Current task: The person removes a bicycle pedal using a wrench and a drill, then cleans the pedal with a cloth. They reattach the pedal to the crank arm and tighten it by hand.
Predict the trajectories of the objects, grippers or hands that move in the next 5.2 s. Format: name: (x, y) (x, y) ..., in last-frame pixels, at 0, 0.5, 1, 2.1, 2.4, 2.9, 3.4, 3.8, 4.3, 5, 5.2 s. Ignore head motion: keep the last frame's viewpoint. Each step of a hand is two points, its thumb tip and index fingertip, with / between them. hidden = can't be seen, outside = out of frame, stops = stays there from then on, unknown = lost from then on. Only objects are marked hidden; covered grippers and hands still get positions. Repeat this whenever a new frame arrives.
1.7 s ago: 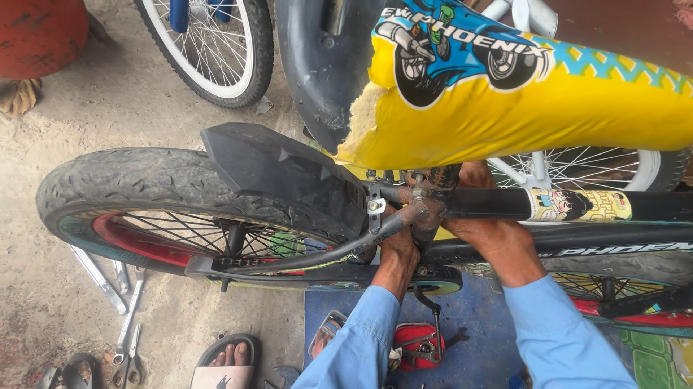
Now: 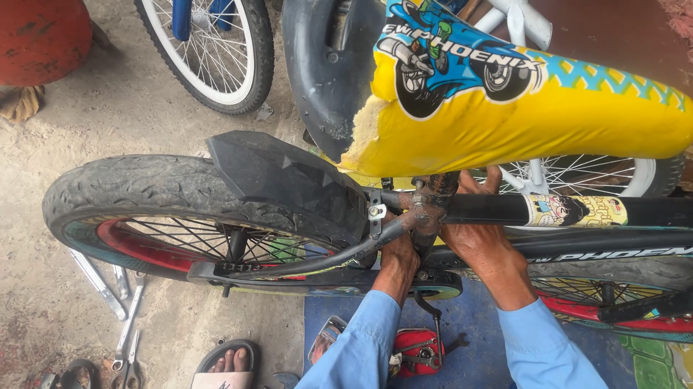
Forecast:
right hand: (431, 203)/(429, 190) (424, 200)/(421, 179) (420, 207)/(417, 181) (432, 209)/(427, 192) (414, 206)/(409, 175) (426, 224)/(427, 197) (436, 216)/(430, 194) (433, 203)/(437, 185) (413, 218)/(394, 184) (425, 216)/(428, 193) (433, 216)/(430, 181)

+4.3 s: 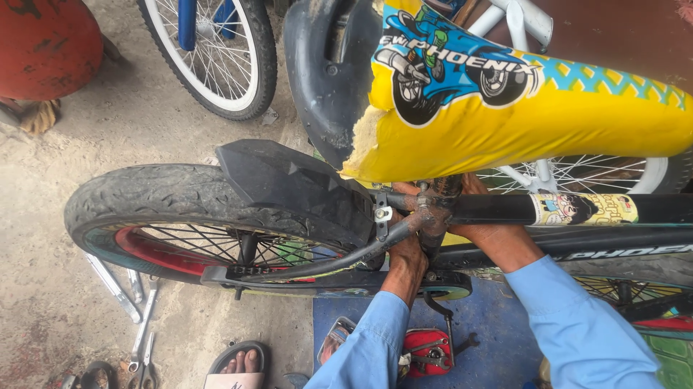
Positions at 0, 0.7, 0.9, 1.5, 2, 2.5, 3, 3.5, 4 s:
right hand: (416, 218)/(396, 185) (429, 216)/(432, 193) (437, 216)/(433, 180) (433, 202)/(440, 175) (438, 212)/(437, 197) (438, 217)/(438, 190) (435, 205)/(443, 180) (426, 207)/(409, 172) (438, 215)/(434, 191)

